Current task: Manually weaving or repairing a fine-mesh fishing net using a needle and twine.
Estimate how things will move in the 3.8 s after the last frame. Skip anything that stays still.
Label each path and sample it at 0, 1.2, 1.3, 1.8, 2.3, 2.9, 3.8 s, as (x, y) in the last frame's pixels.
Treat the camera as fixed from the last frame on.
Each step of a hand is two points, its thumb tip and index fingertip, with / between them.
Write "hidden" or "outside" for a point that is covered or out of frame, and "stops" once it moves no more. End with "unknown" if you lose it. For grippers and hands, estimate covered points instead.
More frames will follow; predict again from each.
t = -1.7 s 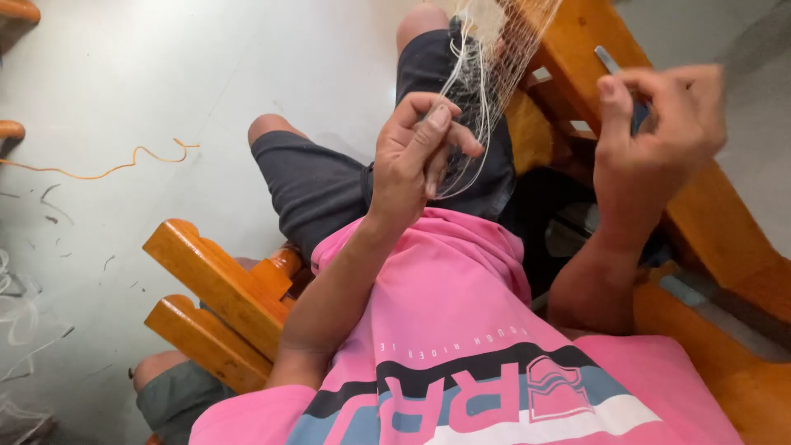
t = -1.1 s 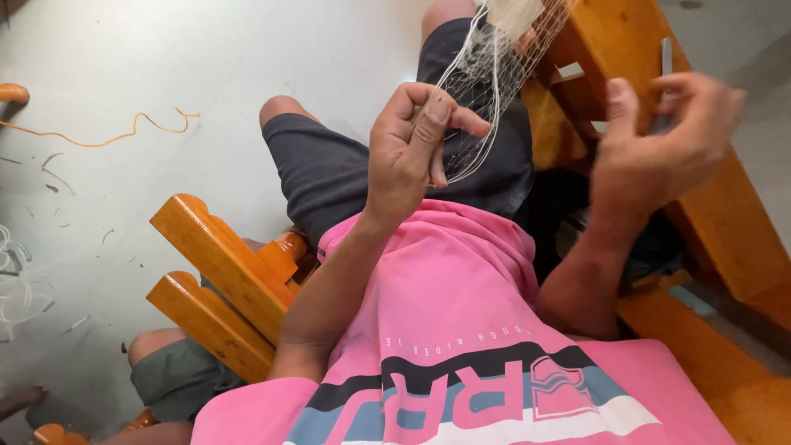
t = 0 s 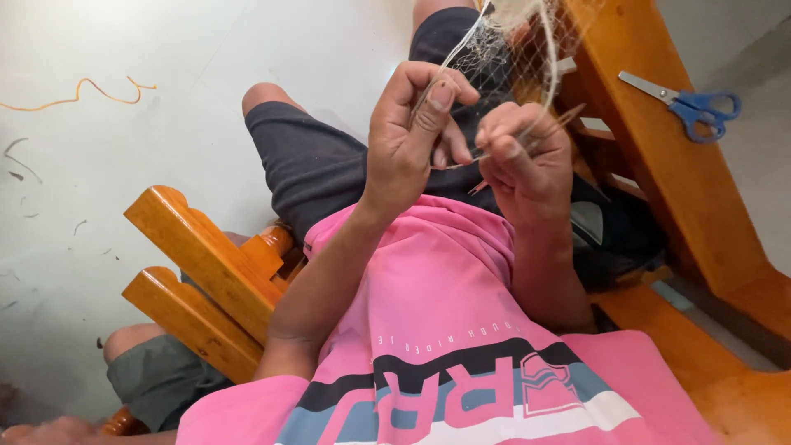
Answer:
white fine-mesh fishing net: (501, 56) (500, 75) (497, 73) (492, 82) (481, 83) (488, 75) (444, 72)
slender netting needle: (529, 148) (527, 154) (527, 153) (513, 147) (507, 148) (530, 142) (606, 119)
left hand: (443, 86)/(452, 97) (452, 154)/(454, 154) (446, 148)/(449, 150) (433, 153)/(446, 147) (430, 149)/(439, 147) (436, 164)/(448, 163) (415, 163)/(417, 162)
right hand: (499, 140)/(494, 140) (485, 150)/(479, 143) (484, 150)/(479, 145) (475, 144)/(476, 134) (467, 150)/(466, 142) (476, 143)/(468, 135) (696, 104)/(624, 116)

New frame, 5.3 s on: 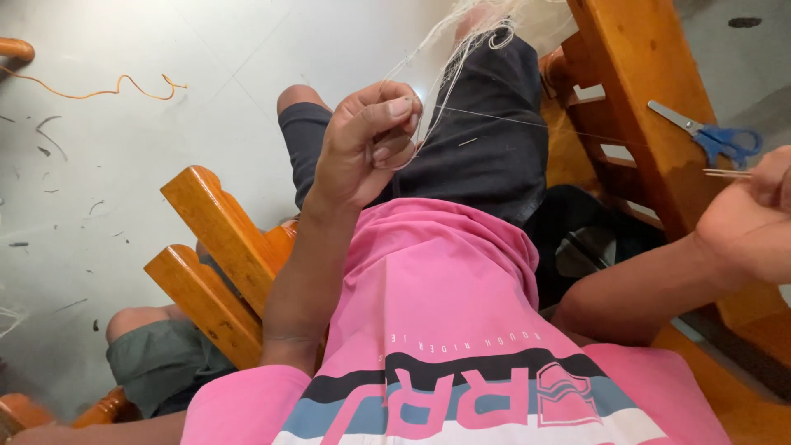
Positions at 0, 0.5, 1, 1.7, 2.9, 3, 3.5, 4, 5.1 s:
white fine-mesh fishing net: (457, 56) (457, 50) (495, 56) (509, 76) (506, 79) (506, 78) (505, 79) (506, 73) (512, 73)
slender netting needle: hidden hidden hidden hidden (555, 155) (555, 154) (544, 157) (516, 146) (470, 194)
left hand: (405, 107)/(415, 116) (406, 100)/(414, 108) (446, 129)/(448, 137) (471, 154)/(472, 160) (471, 152)/(478, 145) (472, 150)/(479, 144) (471, 136)/(473, 147) (457, 141)/(457, 151) (466, 147)/(466, 152)

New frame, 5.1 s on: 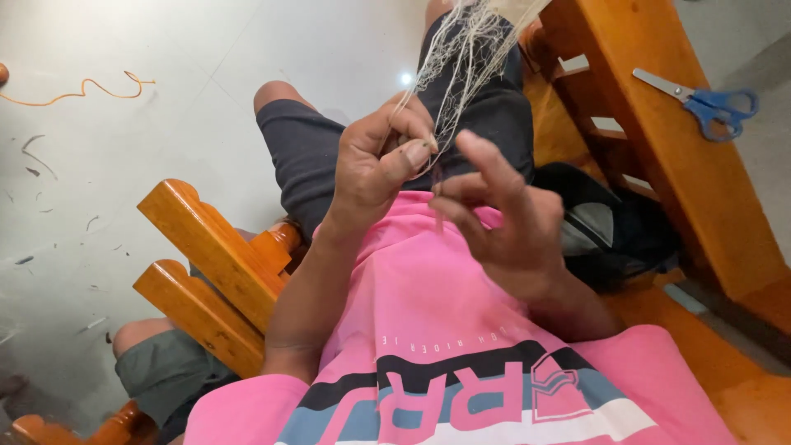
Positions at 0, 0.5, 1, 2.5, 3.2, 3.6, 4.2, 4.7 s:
white fine-mesh fishing net: (467, 59) (462, 65) (450, 59) (489, 78) (482, 82) (458, 67) (421, 42) (443, 43)
slender netting needle: (439, 192) (437, 183) hidden (540, 192) (489, 267) (516, 257) (470, 123) (430, 151)
left hand: (427, 144)/(428, 148) (428, 144)/(428, 151) (409, 138)/(408, 148) (438, 169)/(435, 178) (436, 186)/(430, 188) (389, 150)/(389, 153) (224, 179)/(371, 151) (216, 165)/(389, 171)
right hand: (436, 199)/(468, 145) (443, 182)/(455, 147) (502, 215)/(521, 168) (484, 166)/(481, 159) (457, 209)/(424, 211) (419, 324)/(398, 305) (467, 125)/(463, 105) (431, 140)/(445, 136)

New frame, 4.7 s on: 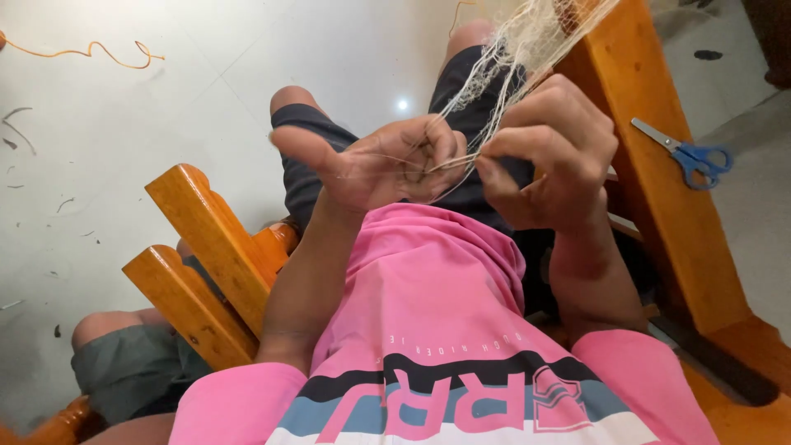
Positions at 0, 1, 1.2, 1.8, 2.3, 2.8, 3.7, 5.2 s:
white fine-mesh fishing net: (507, 64) (509, 73) (513, 75) (504, 66) (504, 69) (512, 63) (505, 91) (539, 91)
slender netting needle: (476, 157) (505, 154) (504, 155) (460, 159) (467, 151) (448, 165) hidden (522, 193)
left hand: (283, 143)/(436, 171) (295, 131)/(443, 173) (303, 134)/(447, 173) (309, 142)/(448, 169) (290, 122)/(437, 171) (297, 121)/(435, 166) (453, 201)/(440, 174) (485, 135)/(486, 151)
right hand: (479, 147)/(490, 146) (509, 132)/(518, 136) (506, 134)/(515, 139) (469, 156)/(464, 169) (474, 139)/(468, 159) (446, 162)/(431, 152) (559, 228)/(530, 233) (522, 162)/(515, 154)

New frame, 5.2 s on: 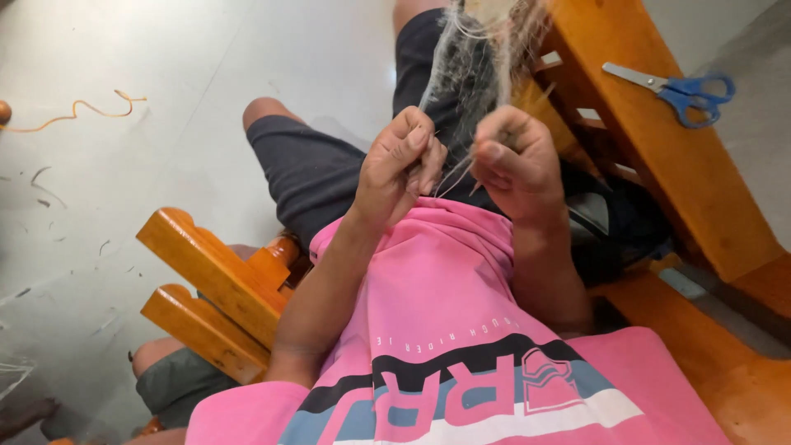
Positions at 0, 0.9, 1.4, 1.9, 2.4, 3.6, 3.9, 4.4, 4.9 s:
white fine-mesh fishing net: (476, 68) (475, 98) (435, 92) (432, 86) (430, 82) (538, 57) (500, 75) (481, 71) (465, 77)
slender netting needle: (484, 179) (545, 140) (556, 136) (575, 130) (594, 86) (567, 167) (556, 164) (540, 147) (537, 140)
left hand: (424, 132)/(430, 147) (416, 125)/(433, 126) (392, 129)/(406, 128) (385, 127)/(401, 123) (383, 145)/(396, 138) (488, 109)/(501, 110) (454, 122)/(468, 130) (421, 127)/(431, 137) (402, 118)/(412, 125)
right hand: (478, 147)/(471, 138) (494, 174)/(498, 160) (550, 129)/(538, 128) (488, 146)/(491, 92) (496, 86)/(513, 113) (502, 189)/(512, 175) (496, 181)/(505, 166) (485, 159)/(493, 143) (475, 142)/(481, 128)

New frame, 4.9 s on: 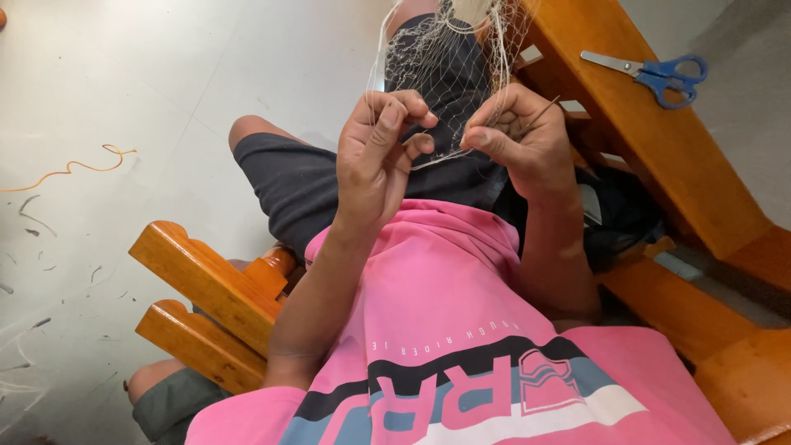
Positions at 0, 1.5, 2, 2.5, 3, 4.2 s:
white fine-mesh fishing net: (451, 68) (446, 72) (443, 76) (440, 74) (430, 71) (432, 69)
blue-handled scissors: (648, 75) (506, 156) (469, 150) (459, 144) (465, 144) (456, 142)
slender netting needle: (525, 126) (570, 219) (514, 210) (501, 215) (514, 213) (496, 214)
left hand: (393, 109)/(403, 117) (409, 129)/(422, 142) (410, 131)/(434, 140) (409, 130)/(432, 135) (403, 123)/(422, 131) (404, 123)/(425, 126)
right hand: (465, 131)/(470, 118) (506, 157)/(508, 150) (456, 157)/(464, 142) (456, 153)/(458, 130) (464, 153)/(465, 133) (458, 159)/(458, 133)

